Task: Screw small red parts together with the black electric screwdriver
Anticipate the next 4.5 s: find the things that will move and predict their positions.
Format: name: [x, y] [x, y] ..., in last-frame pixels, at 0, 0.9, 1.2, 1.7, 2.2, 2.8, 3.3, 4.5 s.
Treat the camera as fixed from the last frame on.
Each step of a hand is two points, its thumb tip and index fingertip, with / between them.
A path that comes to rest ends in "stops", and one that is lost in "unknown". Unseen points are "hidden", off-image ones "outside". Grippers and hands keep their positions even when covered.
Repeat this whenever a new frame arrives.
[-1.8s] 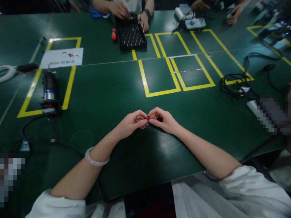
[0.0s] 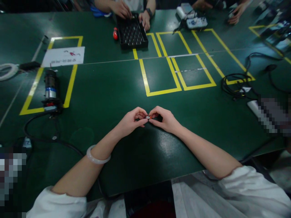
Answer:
black electric screwdriver: [51, 90] [48, 91] [71, 92] [120, 94] [146, 97] [145, 96] [124, 92] hidden
left hand: [149, 121]/[147, 116] [65, 105]/[52, 104] unknown
right hand: [150, 120]/[150, 118] [151, 119]/[151, 116] [151, 119]/[150, 117] [152, 116]/[151, 112] [153, 115]/[153, 113] [155, 116]/[152, 112] [154, 117]/[150, 117] [153, 117]/[150, 118]

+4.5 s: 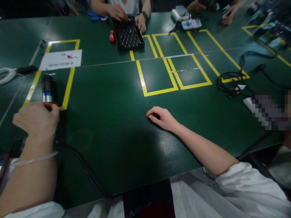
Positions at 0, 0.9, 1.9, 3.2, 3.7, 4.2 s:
right hand: [150, 117]/[147, 118] [146, 121]/[145, 117] [146, 118]/[146, 116] stops

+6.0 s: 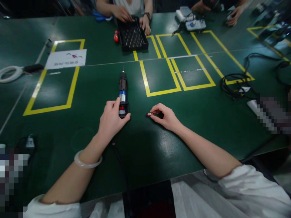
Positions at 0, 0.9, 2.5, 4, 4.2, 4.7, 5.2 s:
black electric screwdriver: [123, 94] [145, 96] hidden [57, 90] stops
left hand: [128, 114]/[119, 98] [148, 117]/[143, 101] unknown

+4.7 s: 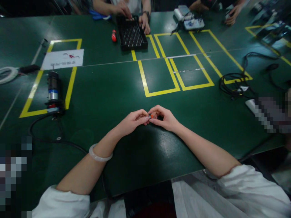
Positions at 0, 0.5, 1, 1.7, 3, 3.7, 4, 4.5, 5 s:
black electric screwdriver: [54, 92] [54, 92] [54, 92] [54, 92] [54, 92] [54, 92] [54, 92] [54, 94] [91, 94]
left hand: [150, 119]/[149, 120] [150, 122]/[147, 116] [149, 120]/[146, 115] [149, 119]/[146, 115] [150, 120]/[148, 116] [149, 119]/[148, 115] [129, 105]/[129, 99] [69, 111]/[53, 107] unknown

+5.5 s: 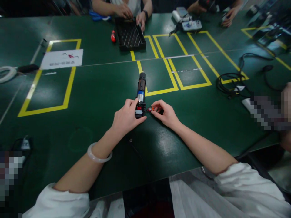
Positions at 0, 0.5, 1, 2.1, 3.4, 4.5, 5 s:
black electric screwdriver: [141, 94] [146, 94] [146, 94] [63, 90] stops
left hand: [144, 117]/[138, 100] [149, 118]/[144, 101] [152, 115]/[144, 99] [75, 104]/[60, 98] [151, 112]/[153, 103] [151, 113]/[149, 112] [152, 115]/[150, 111]
right hand: [152, 112]/[152, 108] [152, 112]/[151, 112] [154, 111]/[151, 110] [151, 115]/[148, 114] [149, 114]/[149, 112] [150, 114]/[150, 109] [151, 112]/[152, 111]

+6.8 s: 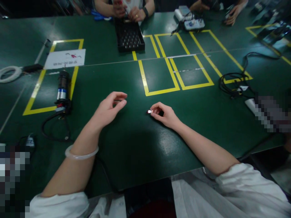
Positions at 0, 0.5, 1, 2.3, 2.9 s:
black electric screwdriver: [63, 91] [81, 90] [95, 90] [148, 93] [124, 90]

